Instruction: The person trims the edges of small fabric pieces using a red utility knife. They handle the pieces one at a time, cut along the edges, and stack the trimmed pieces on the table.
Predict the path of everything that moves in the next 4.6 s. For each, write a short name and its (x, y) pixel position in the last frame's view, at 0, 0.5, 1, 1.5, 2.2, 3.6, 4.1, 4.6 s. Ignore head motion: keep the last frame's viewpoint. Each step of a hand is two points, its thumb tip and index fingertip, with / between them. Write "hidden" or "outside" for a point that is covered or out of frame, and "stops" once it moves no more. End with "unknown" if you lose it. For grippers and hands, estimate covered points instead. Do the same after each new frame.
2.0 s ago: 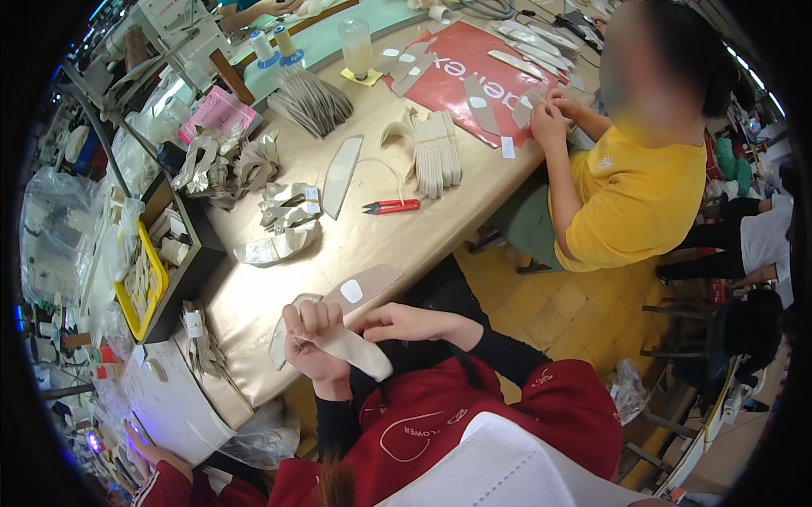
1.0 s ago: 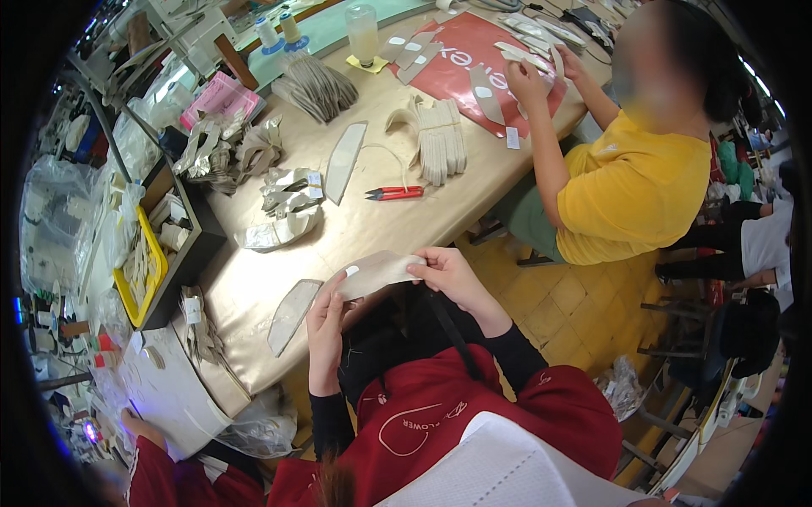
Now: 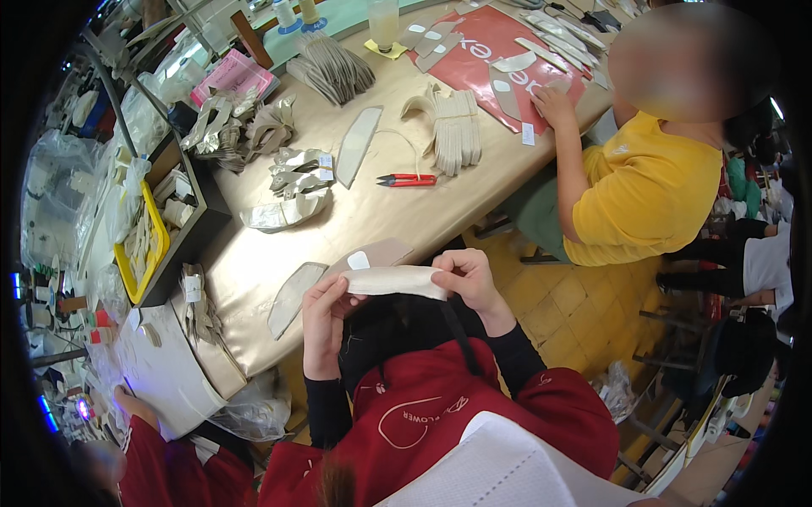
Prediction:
white curved fabric piece: (393, 280) (390, 274) (373, 264) (365, 266) (366, 266) (365, 281) (372, 277) (376, 277)
left hand: (340, 278)/(355, 274) (346, 290)/(348, 286) (335, 287)/(336, 287) (328, 288)/(329, 292) (328, 287)/(328, 290) (388, 285)/(372, 266) (356, 281)/(360, 261) (376, 286)/(377, 280)
right hand: (431, 277)/(440, 287) (425, 266)/(426, 268) (411, 245)/(417, 250) (404, 245)/(412, 245) (404, 247)/(413, 245) (386, 278)/(369, 273) (387, 275)/(386, 269) (396, 266)/(394, 265)

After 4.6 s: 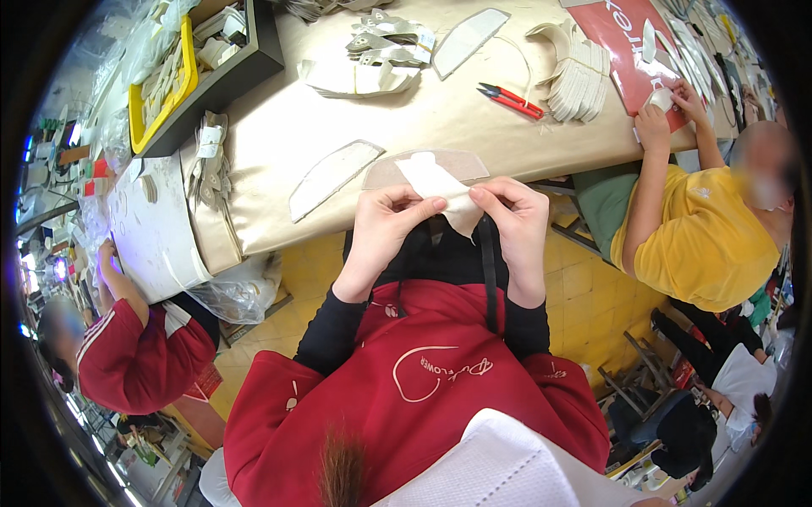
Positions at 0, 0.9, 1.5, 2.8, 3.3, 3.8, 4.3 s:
white curved fabric piece: (444, 193) (453, 202) (426, 181) (428, 169) (422, 170) stops
left hand: (439, 203)/(442, 197) (447, 210)/(452, 209) (396, 185)/(389, 172) (398, 172)/(399, 166) (385, 181)/(385, 161) (377, 177)/(368, 167) (378, 176)/(365, 165)
right hand: (473, 190)/(470, 188) (473, 193)/(468, 185) (460, 177)/(462, 175) (456, 164)/(468, 162) stops

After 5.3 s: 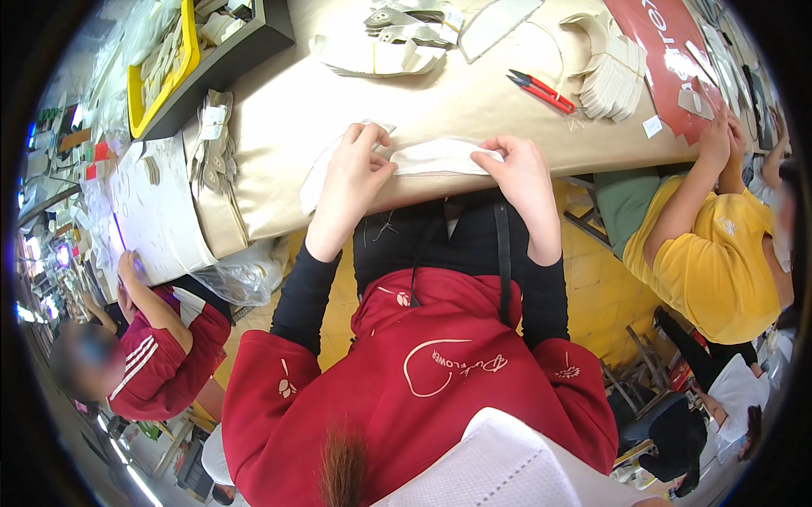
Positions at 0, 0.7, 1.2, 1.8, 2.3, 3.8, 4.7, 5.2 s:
white curved fabric piece: (436, 157) (451, 156) (450, 157) (442, 156) (441, 155) (446, 152) (461, 155) (471, 157)
taupe curved fabric piece with white patch: (436, 142) (436, 142) (436, 142) (436, 142) (436, 142) (436, 142) (461, 149) (473, 153)
left hand: (391, 166)/(385, 145) (437, 181)/(440, 157) (433, 176)/(434, 166) (426, 179)/(433, 169) (430, 195)/(437, 171) (423, 198)/(452, 166) (461, 179)/(460, 151) (472, 150)/(464, 146)
right hand: (477, 155)/(485, 150) (475, 156)/(485, 149) (469, 158)/(470, 160) (455, 162)/(456, 134) (459, 161)/(460, 136) (481, 162)/(484, 141) (505, 167)/(510, 141) (503, 163)/(510, 143)

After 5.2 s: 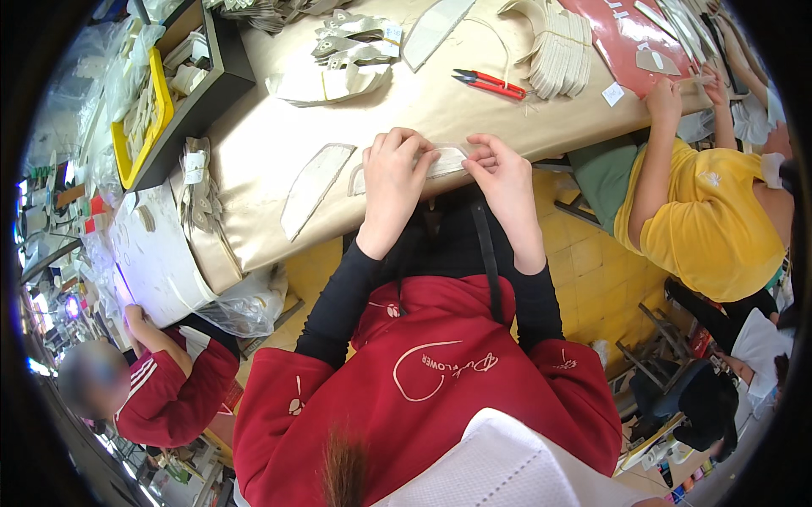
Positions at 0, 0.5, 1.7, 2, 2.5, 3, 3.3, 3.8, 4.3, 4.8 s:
white curved fabric piece: (434, 162) (399, 164) (405, 164) (406, 162) (405, 164) (404, 164) (404, 164) (407, 162) (398, 167) (402, 169)
taupe curved fabric piece with white patch: (434, 157) (399, 161) (404, 163) (405, 162) (405, 163) (404, 163) (403, 163) (402, 163) (392, 164) (395, 166)
red thread snips: (491, 85) (491, 85) (491, 85) (482, 85) (492, 193) (481, 183) (482, 182) (501, 128) (506, 135) (506, 135)
left hand: (433, 155)/(426, 152) (448, 180)/(457, 164) (444, 192)/(462, 162) (444, 192)/(461, 161) (447, 192)/(458, 163) (446, 194)/(458, 164) (445, 194)/(458, 164) (456, 202)/(479, 173) (376, 172)/(364, 167) (373, 165)/(362, 161)
right hand: (466, 162)/(471, 141) (470, 159)/(473, 144) (507, 132)/(508, 115) (482, 96)/(489, 77) (483, 188)/(493, 172) (468, 177)/(482, 170) (471, 175)/(481, 170) (501, 123)/(512, 109) (408, 190)/(387, 161) (405, 193)/(386, 162)

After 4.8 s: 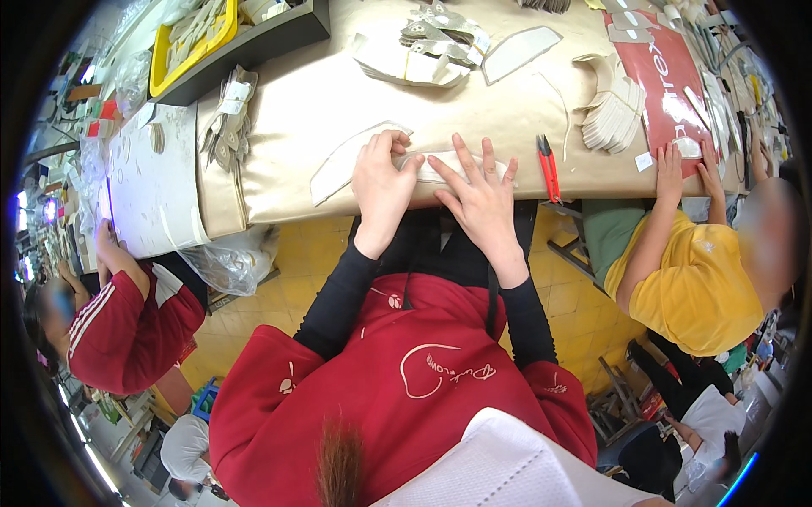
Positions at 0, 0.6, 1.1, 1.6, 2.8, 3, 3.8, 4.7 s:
white curved fabric piece: (444, 167) (439, 166) (448, 168) (463, 168) (459, 167) (464, 181) (474, 216) (473, 233)
taupe curved fabric piece with white patch: (444, 162) (439, 161) (448, 163) (463, 165) (459, 165) (464, 178) (474, 214) (474, 227)
left hand: (418, 155)/(408, 148) (408, 158)/(409, 149) (437, 183)/(445, 158) (449, 169)/(460, 143) (456, 180)/(462, 149) (461, 193)/(464, 165) (491, 194)/(492, 208) (484, 232)/(477, 230)
right hand: (437, 191)/(431, 156) (442, 189)/(438, 157) (453, 184)/(454, 152) (483, 175)/(487, 151) (479, 176)/(489, 159) (481, 189)/(484, 179) (536, 201)/(508, 204) (507, 236)/(504, 225)

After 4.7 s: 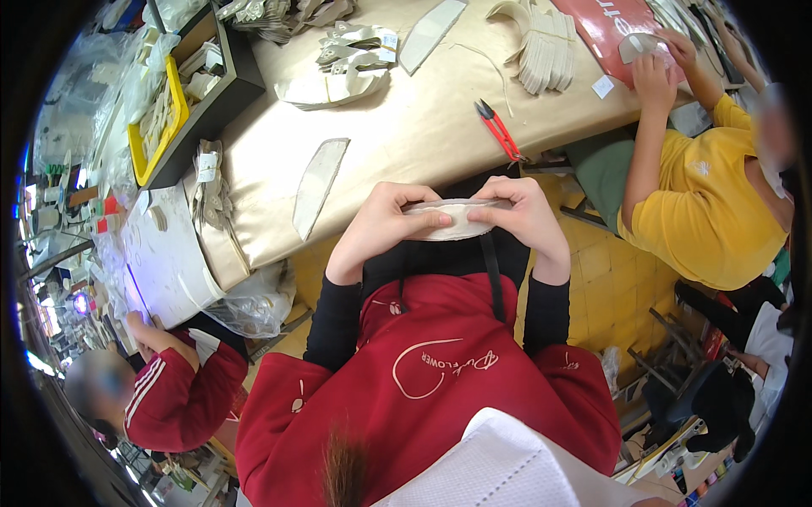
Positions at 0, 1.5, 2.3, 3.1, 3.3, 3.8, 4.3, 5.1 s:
white curved fabric piece: (454, 219) (410, 154) (410, 154) (445, 150) (427, 156) (363, 143) stops
taupe curved fabric piece with white patch: (454, 213) (411, 153) (411, 153) (446, 150) (428, 156) (364, 143) stops
red thread snips: (499, 131) (499, 131) (499, 131) (500, 133) (506, 131) (464, 174) (451, 188) (449, 192)
left hand: (446, 213)/(443, 214) (349, 152)/(315, 123) (267, 206)/(260, 193) (409, 163)/(410, 138) (399, 177)/(395, 171) (394, 165)/(379, 127) (407, 169)/(381, 130) (408, 175)/(389, 137)
right hand: (474, 210)/(469, 200) (406, 120)/(396, 87) (344, 112)/(322, 88) (504, 126)/(511, 109) (502, 129)/(509, 114) (452, 162)/(450, 156) (429, 181)/(445, 180) (429, 188)/(443, 191)

